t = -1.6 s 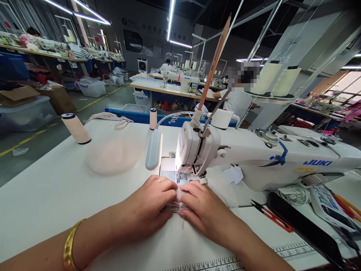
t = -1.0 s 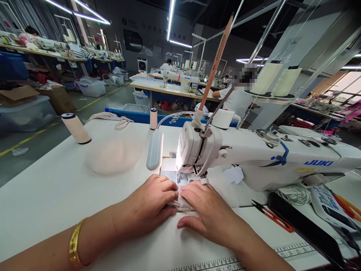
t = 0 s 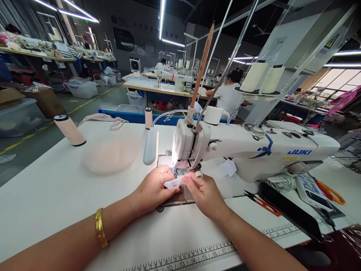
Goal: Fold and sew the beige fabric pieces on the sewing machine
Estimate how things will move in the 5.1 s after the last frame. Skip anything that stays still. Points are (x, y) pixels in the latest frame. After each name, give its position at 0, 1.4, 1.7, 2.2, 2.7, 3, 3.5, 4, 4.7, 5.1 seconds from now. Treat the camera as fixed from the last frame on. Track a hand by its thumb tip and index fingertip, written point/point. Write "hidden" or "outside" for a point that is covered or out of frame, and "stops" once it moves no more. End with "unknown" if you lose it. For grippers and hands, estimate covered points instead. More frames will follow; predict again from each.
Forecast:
sheer beige fabric piece: (176, 183) (176, 192) (177, 187) (179, 179) (178, 187) (177, 184) (177, 182) (176, 180) (175, 189) (178, 192)
left hand: (179, 186)/(171, 193) (167, 192)/(169, 201) (170, 186)/(175, 194) (169, 183)/(170, 191) (169, 195)/(175, 202) (170, 189)/(174, 194) (169, 187)/(175, 192) (169, 180)/(174, 185) (172, 195)/(164, 197) (169, 193)/(169, 204)
right hand: (185, 176)/(186, 190) (177, 212)/(180, 203) (184, 190)/(184, 199) (185, 182)/(185, 193) (180, 204)/(191, 203) (180, 199)/(185, 199) (182, 194)/(184, 197) (183, 188)/(179, 184) (184, 196)/(176, 198) (190, 194)/(186, 203)

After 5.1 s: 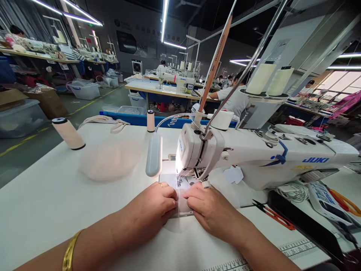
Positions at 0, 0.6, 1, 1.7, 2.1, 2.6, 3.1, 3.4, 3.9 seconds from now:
sheer beige fabric piece: (182, 202) (183, 199) (181, 199) (179, 190) (178, 183) (171, 185) (156, 217) (159, 223) (161, 225)
left hand: (173, 203)/(173, 216) (173, 195)/(178, 202) (174, 207)/(179, 217) (172, 191)/(176, 199) (171, 186)/(175, 189) (164, 199)/(164, 197) (146, 189)/(146, 190) (156, 186)/(155, 193) (155, 190)/(152, 197)
right hand: (195, 204)/(191, 214) (201, 198)/(188, 197) (196, 204)/(185, 209) (195, 197)/(182, 198) (194, 192)/(183, 187) (187, 202)/(172, 198) (177, 228)/(164, 236) (184, 222)/(182, 227) (179, 225)/(176, 226)

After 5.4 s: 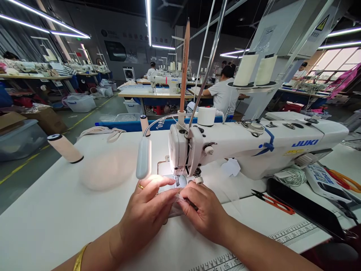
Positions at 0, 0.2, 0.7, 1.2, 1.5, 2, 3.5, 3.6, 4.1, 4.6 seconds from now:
sheer beige fabric piece: (177, 207) (177, 207) (176, 207) (189, 239) (190, 228) (185, 215) (178, 200) (179, 198) (180, 199) (179, 194)
left hand: (166, 194)/(179, 191) (167, 193)/(178, 193) (167, 194)/(175, 197) (183, 226)/(185, 235) (184, 219)/(180, 229) (179, 200)/(179, 210) (168, 197)/(179, 198) (169, 197)/(181, 199) (174, 202)/(180, 210) (172, 195)/(179, 202)
right hand: (183, 198)/(184, 207) (184, 198)/(185, 208) (182, 201)/(179, 197) (198, 232)/(200, 239) (193, 209)/(199, 215) (189, 190)/(190, 195) (184, 210)/(184, 210) (186, 204)/(183, 209) (184, 209)/(185, 212) (184, 202)/(181, 203)

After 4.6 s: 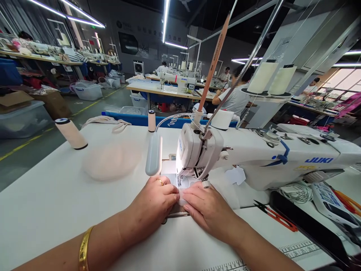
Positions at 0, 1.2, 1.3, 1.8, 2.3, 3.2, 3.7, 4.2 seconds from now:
sheer beige fabric piece: (182, 194) (181, 187) (180, 187) (178, 191) (182, 197) (180, 186) (177, 179) (157, 222)
left hand: (175, 195)/(181, 202) (174, 186)/(178, 187) (176, 187)/(177, 183) (175, 205)/(174, 208) (179, 208)/(180, 217) (173, 193)/(177, 202) (171, 187)/(174, 194) (147, 220)/(145, 229)
right hand: (186, 203)/(182, 204) (188, 195)/(181, 191) (187, 195)/(181, 192) (190, 201)/(179, 194) (192, 203)/(186, 208) (194, 194)/(181, 187) (193, 192)/(181, 189) (163, 225)/(161, 217)

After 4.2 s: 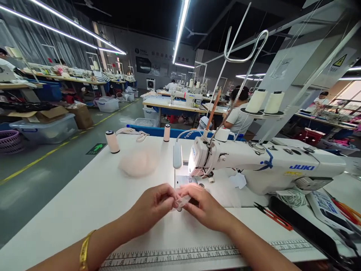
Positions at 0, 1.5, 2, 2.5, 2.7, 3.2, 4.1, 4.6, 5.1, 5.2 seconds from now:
sheer beige fabric piece: (179, 202) (141, 165) hidden hidden hidden hidden hidden hidden hidden hidden
sheer beige fabric piece: hidden hidden (218, 189) (228, 198) (214, 230) (194, 210) stops
left hand: (174, 198)/(172, 204) (135, 157)/(137, 150) unknown
right hand: (183, 204)/(181, 200) (149, 151)/(151, 147) (214, 204)/(212, 197) (237, 205)/(235, 212) (231, 228)/(227, 233) (195, 216)/(193, 199) (194, 191)/(194, 191) (195, 191)/(197, 196) stops

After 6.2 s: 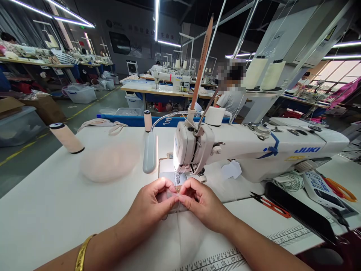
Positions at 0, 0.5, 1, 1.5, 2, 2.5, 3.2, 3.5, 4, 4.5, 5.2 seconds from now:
sheer beige fabric piece: (183, 222) (183, 221) (180, 221) (181, 215) (182, 209) (183, 205) (180, 187) (179, 186) (178, 203) (179, 195) (177, 187)
left hand: (181, 195)/(173, 196) (181, 195)/(174, 200) (177, 194)/(171, 200) (176, 190)/(179, 200) (174, 194)/(181, 192) (177, 206)/(181, 196) (170, 194)/(175, 194) (175, 190)/(176, 197) (171, 203)/(177, 210) (167, 196)/(177, 198) (172, 189)/(174, 200)
right hand: (178, 196)/(182, 199) (180, 194)/(182, 199) (183, 190)/(183, 195) (187, 190)/(180, 190) (188, 188)/(181, 190) (190, 189)/(182, 187) (191, 184)/(187, 191) (190, 184)/(185, 190) (186, 207)/(191, 214) (186, 204)/(186, 205) (188, 187)/(186, 195)

